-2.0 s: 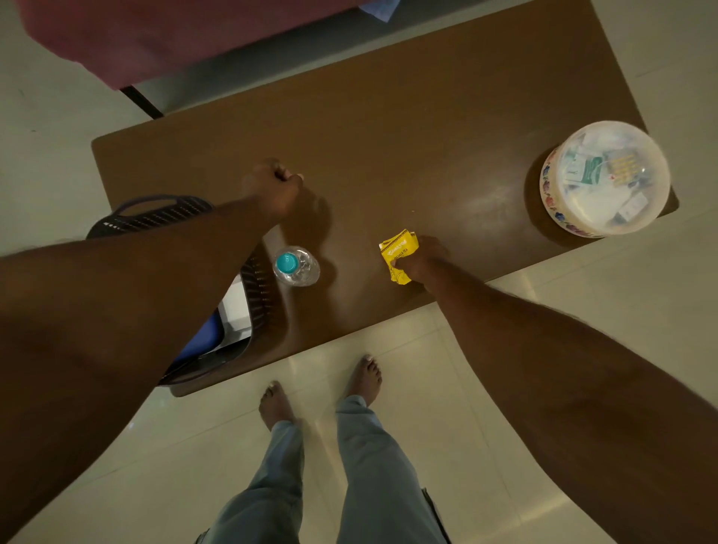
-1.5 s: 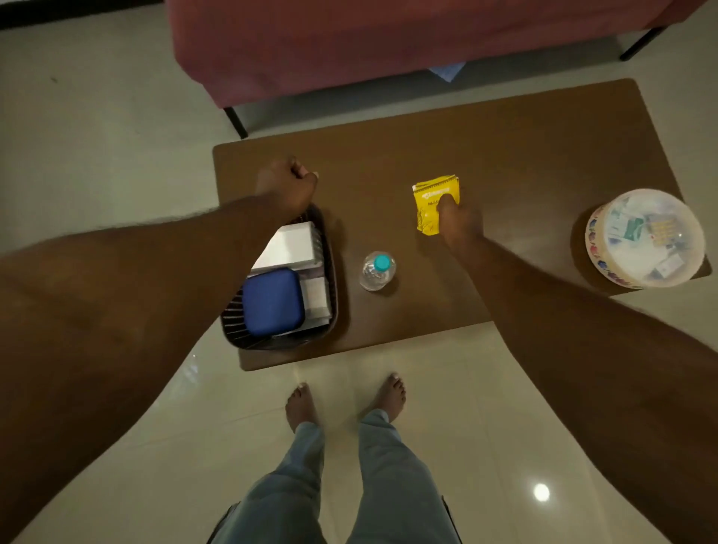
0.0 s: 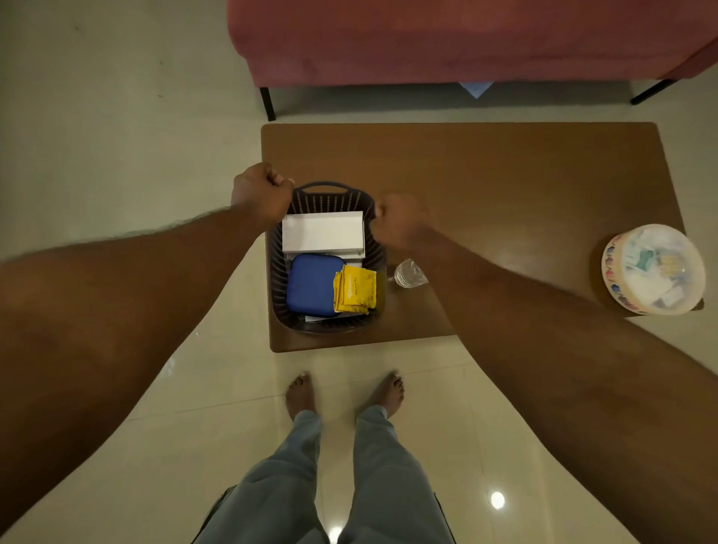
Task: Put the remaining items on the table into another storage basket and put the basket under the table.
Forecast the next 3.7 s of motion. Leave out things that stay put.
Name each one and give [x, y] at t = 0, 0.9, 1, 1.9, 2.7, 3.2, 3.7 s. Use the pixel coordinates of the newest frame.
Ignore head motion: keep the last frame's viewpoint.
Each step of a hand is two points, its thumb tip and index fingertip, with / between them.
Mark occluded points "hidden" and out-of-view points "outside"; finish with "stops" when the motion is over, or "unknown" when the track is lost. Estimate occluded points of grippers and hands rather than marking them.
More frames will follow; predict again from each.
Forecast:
clear plastic bottle with teal cap: [412, 274] [425, 258] [427, 257] [370, 241] [365, 256] stops
black plastic storage basket: [326, 259] [326, 259] [326, 259] [328, 257] [330, 256] [396, 305] [479, 423]
left hand: [286, 178]/[281, 186] [308, 180]/[304, 187] [309, 179]/[305, 186] [280, 260]/[261, 255] [281, 261]/[276, 262] [349, 323]/[352, 330] [448, 449]/[451, 459]

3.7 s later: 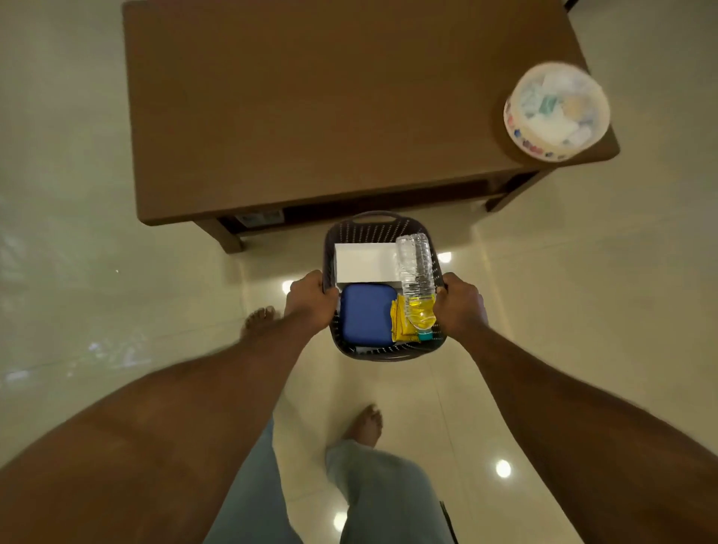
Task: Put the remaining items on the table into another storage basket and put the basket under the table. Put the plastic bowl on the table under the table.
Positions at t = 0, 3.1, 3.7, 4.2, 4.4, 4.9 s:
black plastic storage basket: [385, 287] [323, 181] hidden hidden hidden hidden
round lidded plastic bowl: [556, 111] [556, 111] [556, 111] [555, 112] [545, 120] [527, 125]
left hand: [329, 291]/[327, 295] [315, 194]/[324, 201] [395, 210]/[384, 222] [518, 83]/[507, 99] [544, 89]/[530, 97] [528, 124]/[526, 115]
right hand: [444, 295]/[440, 293] [371, 179]/[363, 184] [449, 176]/[446, 182] [593, 106]/[584, 116] [614, 119]/[612, 129] [585, 140]/[591, 142]

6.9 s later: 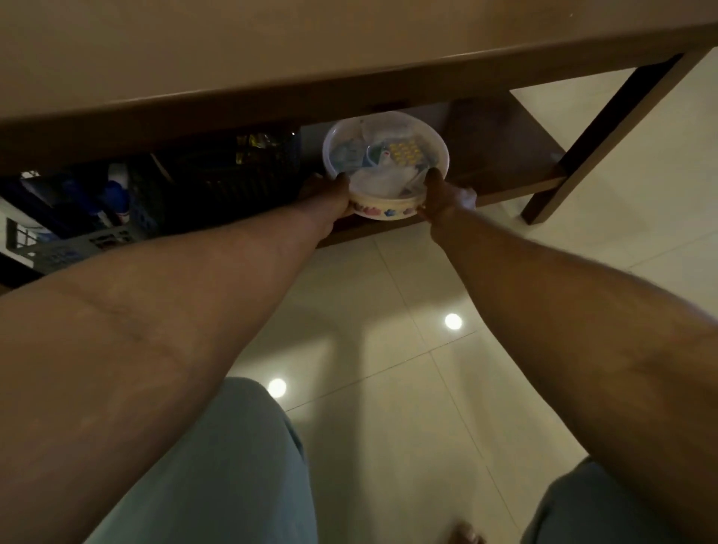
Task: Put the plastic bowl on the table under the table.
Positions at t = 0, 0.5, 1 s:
round lidded plastic bowl: [385, 164] [381, 153] [378, 142]

